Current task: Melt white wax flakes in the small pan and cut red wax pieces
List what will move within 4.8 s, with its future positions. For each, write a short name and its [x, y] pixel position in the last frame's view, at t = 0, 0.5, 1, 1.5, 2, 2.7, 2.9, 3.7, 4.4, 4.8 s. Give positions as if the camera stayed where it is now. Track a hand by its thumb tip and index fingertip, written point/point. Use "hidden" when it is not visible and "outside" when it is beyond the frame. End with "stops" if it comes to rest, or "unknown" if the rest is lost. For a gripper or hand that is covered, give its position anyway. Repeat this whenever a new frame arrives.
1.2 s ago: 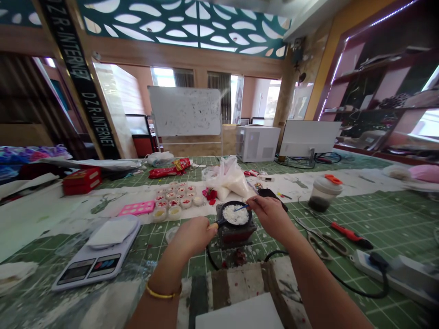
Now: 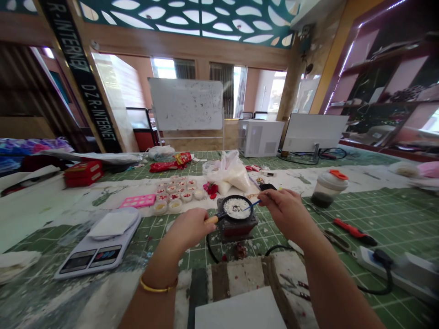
thin blue stirring stick: [252, 205] [250, 199] [248, 200] [246, 210] [245, 204] [245, 204] [242, 208] [254, 208] [249, 201] [240, 207]
right hand: [260, 196]/[256, 203] [258, 196]/[255, 200] [255, 194]/[251, 197] [257, 199]/[252, 205] [257, 199]/[253, 204] [255, 198]/[251, 204] [253, 202]/[248, 207] [262, 199]/[259, 206] [259, 197]/[255, 200] [254, 201]/[249, 206]

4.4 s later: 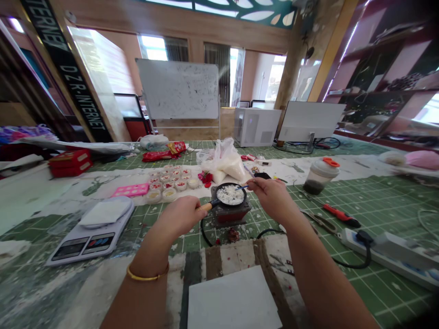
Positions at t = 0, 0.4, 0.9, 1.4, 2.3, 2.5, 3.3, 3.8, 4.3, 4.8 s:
thin blue stirring stick: [243, 187] [233, 193] [236, 191] [245, 191] [242, 193] [235, 191] [238, 194] [243, 193] [241, 190] [238, 197]

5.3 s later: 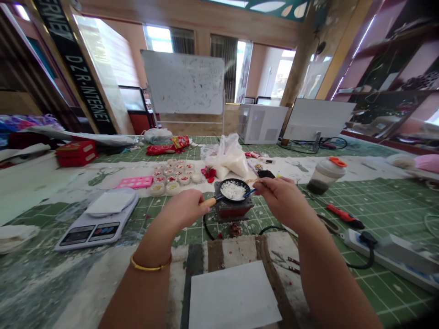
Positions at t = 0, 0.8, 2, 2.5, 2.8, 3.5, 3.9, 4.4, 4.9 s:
thin blue stirring stick: [250, 192] [234, 193] [243, 179] [236, 183] [243, 181] [240, 179] [233, 186] [242, 183] [250, 179]
right hand: [256, 184]/[254, 192] [247, 186]/[242, 191] [251, 179]/[246, 180] [244, 180]/[239, 180] [251, 177]/[246, 180] [247, 178]/[243, 179] [244, 180]/[239, 183] [253, 176]/[250, 181] [260, 174]/[257, 177]

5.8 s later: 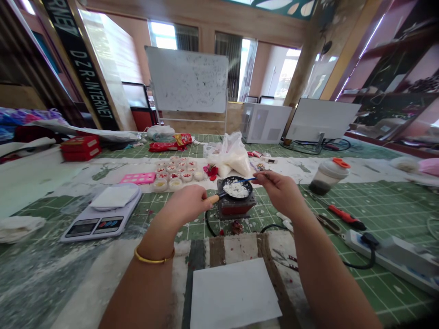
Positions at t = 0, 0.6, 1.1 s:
thin blue stirring stick: [250, 179] [248, 190] [249, 188]
right hand: [259, 176]/[254, 178] [261, 193]/[261, 196] [276, 175]/[279, 173]

